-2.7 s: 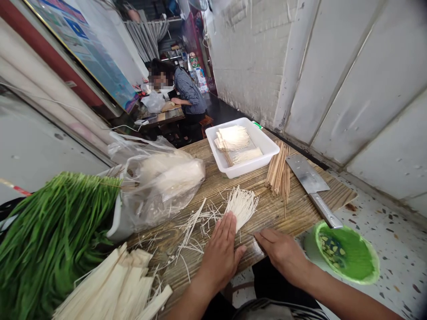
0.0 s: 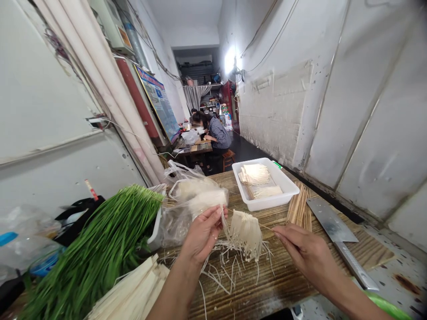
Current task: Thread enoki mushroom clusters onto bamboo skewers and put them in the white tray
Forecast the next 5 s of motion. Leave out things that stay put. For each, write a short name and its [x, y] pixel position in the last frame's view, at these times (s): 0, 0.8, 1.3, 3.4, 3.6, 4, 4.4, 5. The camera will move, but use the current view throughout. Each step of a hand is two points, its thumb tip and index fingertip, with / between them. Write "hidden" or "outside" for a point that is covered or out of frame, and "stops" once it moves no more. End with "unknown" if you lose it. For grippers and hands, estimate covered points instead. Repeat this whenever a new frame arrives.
bamboo skewer loaded with enoki mushrooms: [245, 233] [247, 235] [243, 224] [232, 217] [226, 221] [228, 220] [231, 222] [234, 224]
left hand: [224, 209]/[224, 207] [228, 212]/[227, 208] [222, 211]/[221, 203] [216, 223]/[217, 209] unknown
right hand: [280, 237]/[270, 232] [284, 238]/[273, 236] [276, 229]/[267, 229] [241, 231]/[239, 238] [227, 236]/[225, 245] [223, 246]/[220, 253] [227, 248]/[223, 253] [229, 246]/[225, 251]

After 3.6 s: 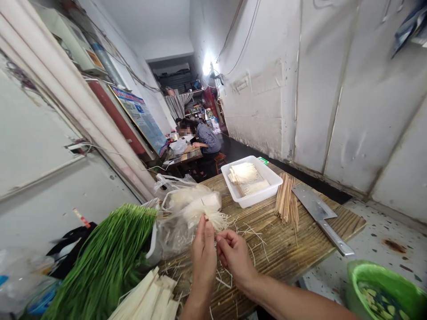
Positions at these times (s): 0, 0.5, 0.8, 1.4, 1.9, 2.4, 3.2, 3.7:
bamboo skewer loaded with enoki mushrooms: [215, 220] [218, 220] [221, 221] [225, 223] [209, 220] [209, 228] [225, 185] [213, 202]
right hand: [216, 234]/[217, 243] [216, 244]/[214, 251] [220, 245]/[216, 250] [222, 244]/[219, 249] [221, 223]/[221, 229] [226, 212]/[227, 219] [233, 191]/[236, 195] [213, 216]/[211, 222]

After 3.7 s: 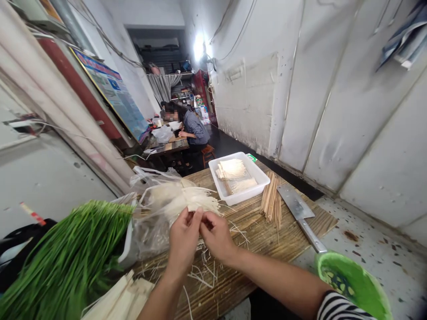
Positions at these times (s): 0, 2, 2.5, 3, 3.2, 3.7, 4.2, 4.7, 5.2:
bamboo skewer loaded with enoki mushrooms: [199, 203] [243, 177] [243, 187] stops
pile of loose enoki mushrooms: [122, 300] [122, 300] [122, 300] [122, 300] [122, 300] [122, 300] [122, 300] [122, 300] outside
left hand: [203, 208]/[202, 208] [243, 178]/[242, 179] [242, 184]/[242, 187] [235, 179]/[233, 181] [212, 188]/[214, 189] outside outside outside/[81, 314] [99, 308]/[95, 305]
right hand: [199, 219]/[197, 225] [243, 167]/[243, 166] [241, 178]/[242, 174] unknown

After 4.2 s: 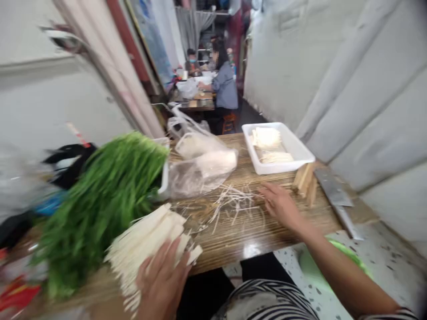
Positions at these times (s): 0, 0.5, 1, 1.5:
pile of loose enoki mushrooms: [147, 249] [147, 249] [157, 258] [159, 254]
left hand: [183, 266]/[189, 253] [131, 237]/[129, 226] [144, 225]/[138, 222] [143, 222]/[141, 236]
right hand: [267, 200]/[257, 191] [188, 294]/[189, 292] [174, 287]/[175, 280] [168, 287]/[164, 270]

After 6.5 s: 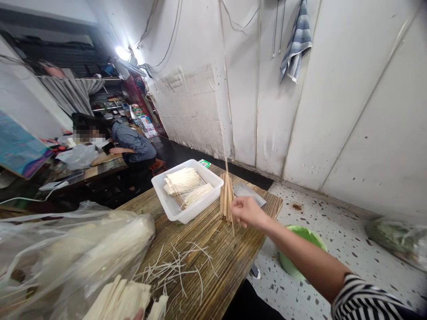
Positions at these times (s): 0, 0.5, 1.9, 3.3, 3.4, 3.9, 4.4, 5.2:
single bamboo skewer: [230, 191] [211, 276] [210, 287] [189, 279] [190, 279] [192, 278] stops
right hand: [229, 213]/[228, 215] [229, 243]/[225, 237] [216, 287]/[206, 296] [175, 289]/[151, 296] [176, 289]/[152, 295] [179, 288]/[154, 294] [182, 286]/[157, 292] [185, 282]/[163, 287]

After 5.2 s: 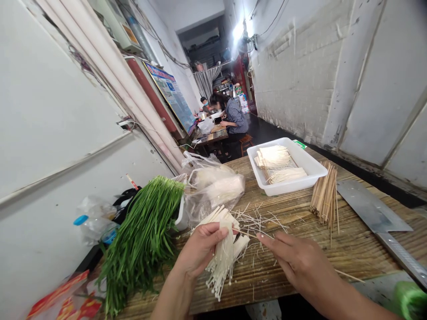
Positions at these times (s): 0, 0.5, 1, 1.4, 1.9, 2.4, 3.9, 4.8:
single bamboo skewer: [287, 251] [280, 247] [272, 240] [280, 241] [305, 238] [278, 244] [262, 236] [266, 234]
small enoki mushroom cluster: [225, 249] [231, 250] [234, 244] [256, 251] [275, 238] [251, 255] [243, 244] [245, 244]
small enoki mushroom cluster: hidden hidden hidden hidden hidden [221, 230] [214, 241] [225, 244]
left hand: [229, 231]/[235, 230] [237, 230]/[243, 230] [238, 226]/[242, 232] [259, 237]/[262, 233] [232, 225]/[231, 219] [229, 225]/[228, 223] [221, 220]/[225, 221] [238, 225]/[239, 228]
right hand: [276, 246]/[257, 236] [267, 241]/[248, 233] [265, 240]/[253, 238] [275, 243]/[265, 238] [295, 240]/[286, 230] [265, 246]/[256, 246] [256, 238]/[244, 234] [257, 237]/[245, 234]

